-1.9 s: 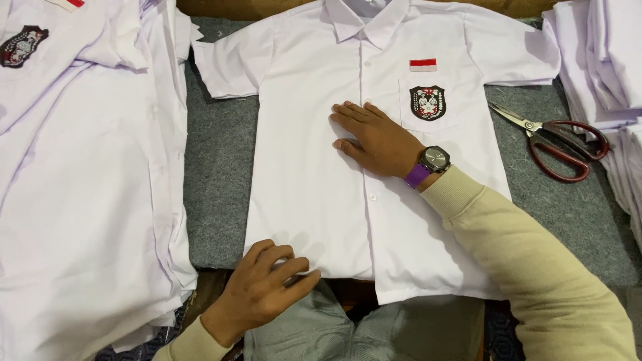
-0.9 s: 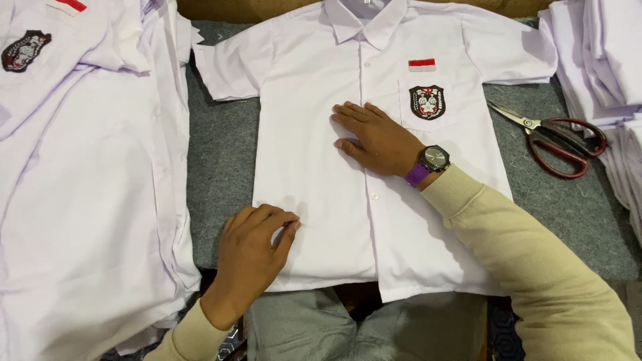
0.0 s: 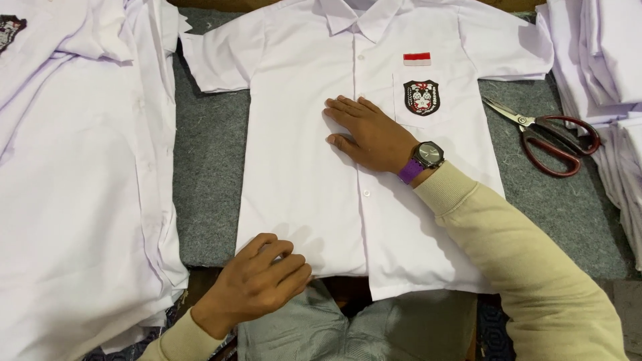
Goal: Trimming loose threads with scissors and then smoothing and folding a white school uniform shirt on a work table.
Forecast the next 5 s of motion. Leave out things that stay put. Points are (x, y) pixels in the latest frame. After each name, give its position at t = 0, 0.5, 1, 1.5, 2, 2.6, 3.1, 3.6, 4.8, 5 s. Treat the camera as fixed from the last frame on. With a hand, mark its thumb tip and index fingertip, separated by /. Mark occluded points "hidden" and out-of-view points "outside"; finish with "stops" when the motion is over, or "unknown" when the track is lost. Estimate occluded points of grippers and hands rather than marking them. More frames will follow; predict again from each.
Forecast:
left hand: (312, 266)/(302, 269) (350, 337)/(356, 322) (329, 290)/(339, 273) (333, 288)/(353, 287) (382, 294)/(388, 311) (374, 302)/(373, 321) (373, 303)/(377, 275) (370, 294)/(368, 337) (374, 287)/(376, 327) (378, 292)/(384, 325)
right hand: (331, 138)/(325, 109) (331, 138)/(326, 108) (331, 137)/(325, 107) (330, 138)/(325, 108) (331, 137)/(325, 107) (332, 134)/(324, 106) (348, 125)/(336, 107) (344, 128)/(335, 108) (318, 194)/(314, 154) (313, 193)/(315, 166)

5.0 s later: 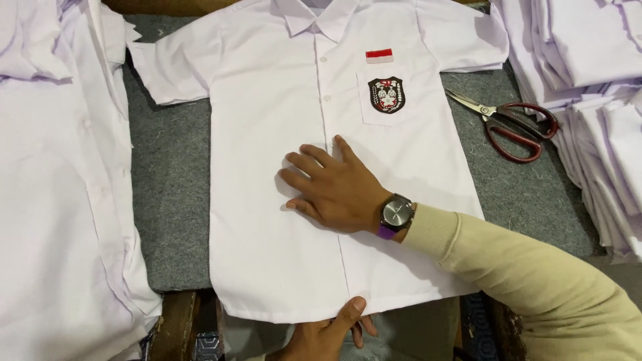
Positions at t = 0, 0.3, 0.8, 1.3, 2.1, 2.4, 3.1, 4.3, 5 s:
left hand: (361, 298)/(369, 330) (357, 293)/(370, 330) (357, 298)/(369, 335) (354, 326)/(360, 327) (265, 52)/(248, 33) (179, 39)/(162, 31) (121, 48)/(132, 16) (177, 51)/(150, 29) (111, 21)/(117, 19)
right hand: (285, 204)/(286, 175) (280, 198)/(282, 163) (269, 197)/(270, 165) (303, 125)/(300, 105) (312, 122)/(315, 89) stops

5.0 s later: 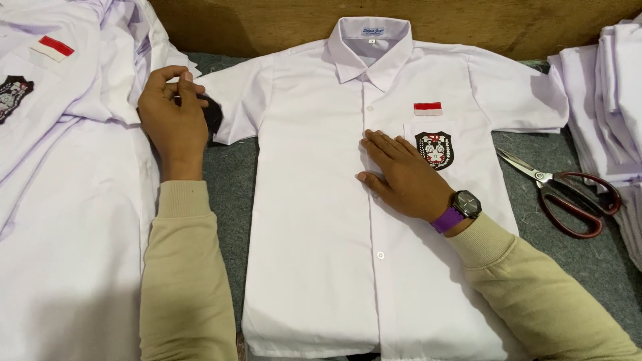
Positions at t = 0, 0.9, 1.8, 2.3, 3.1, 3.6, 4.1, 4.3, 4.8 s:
left hand: (184, 75)/(189, 73) (236, 92)/(198, 53) (291, 109)/(297, 93) (296, 113)/(299, 100) (284, 106)/(290, 96) (271, 114)/(279, 101) (267, 118)/(270, 110) (272, 122)/(274, 121) (272, 129)/(276, 124)
right hand: (361, 176)/(363, 142) (363, 176)/(364, 142) (317, 72)/(318, 75) (302, 86)/(300, 86) (310, 100)/(306, 102) unknown

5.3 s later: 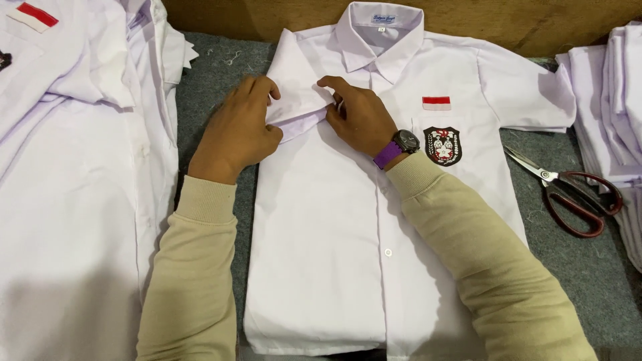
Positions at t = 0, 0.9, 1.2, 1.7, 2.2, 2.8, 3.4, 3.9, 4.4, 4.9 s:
left hand: (270, 126)/(274, 101) (282, 83)/(274, 59) (273, 85)/(262, 51) (297, 107)/(307, 102) (243, 52)/(248, 46) (312, 116)/(300, 92) (276, 94)/(284, 85) (275, 91)/(281, 79) (263, 75)/(267, 63) (218, 66)/(216, 51)
right hand: (334, 110)/(321, 85) (336, 117)/(340, 110) (335, 118)/(339, 112) (338, 114)/(337, 109) (338, 116)/(339, 110) (341, 109)/(336, 91) (335, 93)/(338, 77) (305, 133)/(295, 126) (301, 140)/(287, 127) (304, 136)/(286, 89)

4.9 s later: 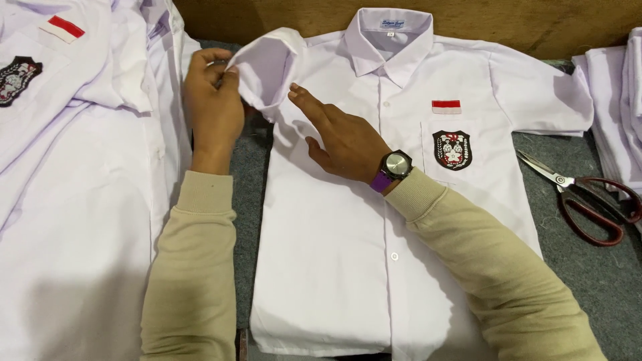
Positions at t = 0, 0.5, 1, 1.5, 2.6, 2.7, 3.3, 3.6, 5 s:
left hand: (230, 72)/(229, 57) (214, 84)/(213, 89) (228, 93)/(199, 49) (238, 118)/(189, 54) (293, 81)/(287, 68) (283, 78)/(278, 65) (285, 85)/(277, 67) (263, 74)/(255, 50) (283, 101)/(286, 98)
right hand: (313, 139)/(294, 93) (315, 143)/(301, 112) (316, 143)/(306, 120) (316, 143)/(307, 119) (316, 142)/(305, 122) (316, 143)/(305, 122) (316, 141)/(308, 125) (317, 141)/(308, 124) (329, 126)/(329, 100)

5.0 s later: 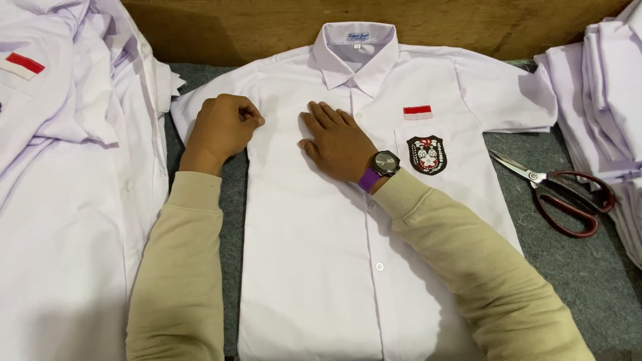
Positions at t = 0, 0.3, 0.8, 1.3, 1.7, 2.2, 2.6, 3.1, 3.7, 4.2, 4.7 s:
left hand: (254, 120)/(257, 116) (203, 84)/(212, 71) (251, 106)/(256, 109) (179, 95)/(170, 39) (186, 90)/(181, 55) (190, 72)/(187, 50) (202, 93)/(206, 76) (289, 107)/(274, 85) (288, 105)/(262, 77) (334, 139)/(324, 111) (376, 205)/(375, 162)
right hand: (302, 141)/(301, 115) (303, 141)/(303, 116) (303, 141)/(303, 120) (303, 141)/(303, 119) (302, 140)/(302, 119) (303, 139)/(303, 119) (303, 140)/(303, 119) (303, 141)/(302, 115) (392, 132)/(386, 108) (472, 117)/(484, 100) (422, 154)/(422, 124)

